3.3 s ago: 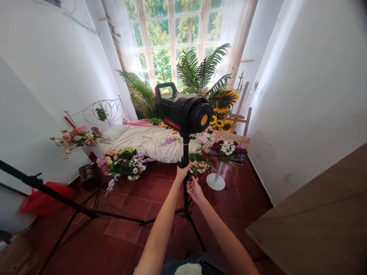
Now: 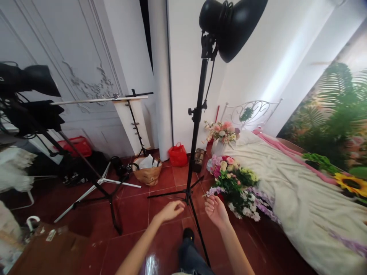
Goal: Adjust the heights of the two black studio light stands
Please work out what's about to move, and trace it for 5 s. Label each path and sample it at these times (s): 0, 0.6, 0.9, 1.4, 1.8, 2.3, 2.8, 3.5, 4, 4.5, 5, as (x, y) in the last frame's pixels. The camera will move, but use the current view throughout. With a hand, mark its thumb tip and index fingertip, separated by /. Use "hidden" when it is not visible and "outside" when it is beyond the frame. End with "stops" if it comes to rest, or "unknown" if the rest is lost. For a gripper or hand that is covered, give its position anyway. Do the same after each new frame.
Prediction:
black light stand with dome reflector lamp: (197, 116) (197, 114) (198, 112) (196, 108) (196, 109) (198, 113) (197, 109) (197, 113) (196, 115) (193, 135) (193, 140)
left hand: (184, 209)/(185, 207) (202, 113)/(199, 113) (204, 108)/(203, 110) (203, 108)/(201, 110) (202, 108)/(201, 111) (203, 108)/(201, 110) (203, 108)/(201, 111) (202, 109)/(201, 111) (202, 114)/(200, 117) (197, 137)/(197, 139) (197, 141)/(196, 142)
right hand: (212, 196)/(214, 200) (199, 154)/(198, 155) (197, 156)/(197, 156) unknown

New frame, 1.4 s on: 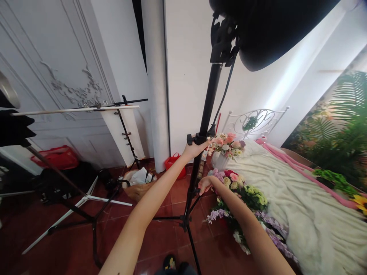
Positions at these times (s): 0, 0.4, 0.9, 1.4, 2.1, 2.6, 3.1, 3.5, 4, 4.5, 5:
black light stand with dome reflector lamp: (201, 137) (201, 138) (202, 138) (202, 138) (201, 138) (200, 145) (195, 171) (194, 174) (194, 178) (197, 164) (201, 141)
left hand: (212, 141)/(209, 142) (211, 140)/(209, 142) (212, 139)/(208, 141) (211, 140)/(208, 141) (210, 140)/(208, 141) (209, 147)/(206, 150) (201, 174)/(200, 174) (200, 177)/(199, 178) (197, 186)/(197, 183) (199, 171)/(199, 173) (204, 150)/(204, 153)

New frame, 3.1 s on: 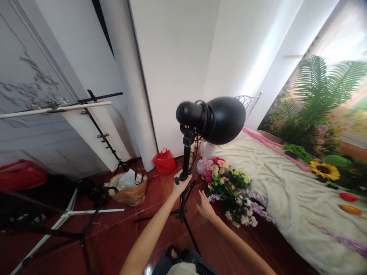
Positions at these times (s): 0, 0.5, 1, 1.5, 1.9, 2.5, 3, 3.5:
black light stand with dome reflector lamp: (185, 173) (184, 175) (186, 179) (189, 162) (194, 134) (191, 166) (187, 177) (185, 179)
left hand: (191, 174)/(190, 175) (191, 178)/(190, 178) (188, 186)/(188, 183) (189, 172)/(190, 174) (192, 150)/(192, 153) (190, 176)/(192, 175) (189, 186)/(190, 183) (188, 186)/(188, 184)
right hand: (199, 205)/(199, 191) (192, 195)/(193, 185) (192, 184)/(191, 190) (192, 182)/(191, 188) (195, 184)/(191, 182) (195, 185)/(191, 184) (193, 182)/(191, 187) (190, 180)/(192, 189)

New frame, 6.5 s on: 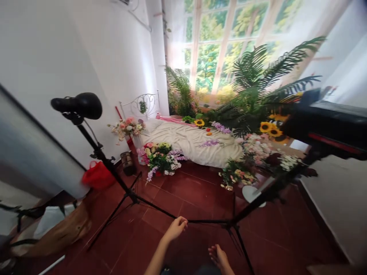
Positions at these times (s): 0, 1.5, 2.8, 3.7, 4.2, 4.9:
black light stand with boxy LED light: (272, 191) (306, 174) (308, 174) (306, 172) (309, 174) (312, 166)
left hand: (187, 221)/(187, 223) (320, 186)/(310, 184) (325, 186)/(312, 186) (320, 186)/(310, 186) (315, 187)/(307, 185) (305, 187)/(300, 181)

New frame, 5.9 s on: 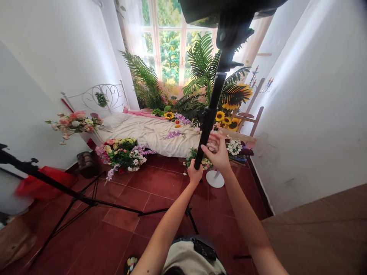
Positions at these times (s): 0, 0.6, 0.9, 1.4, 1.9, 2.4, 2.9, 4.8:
black light stand with boxy LED light: (209, 121) (207, 124) (207, 124) (207, 124) (207, 122) (207, 123) (207, 123) (189, 173)
left hand: (200, 164)/(199, 163) (201, 164)/(200, 164) (201, 164)/(201, 163) (202, 164)/(202, 163) (202, 165)/(202, 163) (202, 165)/(202, 163) (202, 165)/(203, 164) (101, 247)/(100, 250)
right hand: (203, 147)/(211, 136) (204, 177)/(204, 174) (205, 178)/(205, 175) (205, 179)/(204, 177) (203, 180)/(204, 181) (205, 178)/(201, 186) (203, 179)/(203, 183) unknown

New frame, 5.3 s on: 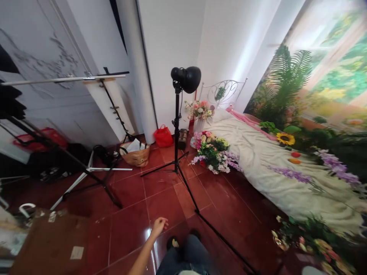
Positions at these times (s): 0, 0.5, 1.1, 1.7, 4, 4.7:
black light stand with dome reflector lamp: (177, 123) (177, 123) (176, 124) (178, 127) (177, 130) (177, 131)
left hand: (169, 218)/(168, 222) (165, 182)/(165, 185) (179, 100)/(177, 100) (177, 99)/(176, 100) (177, 98)/(176, 99) (169, 108)/(171, 108)

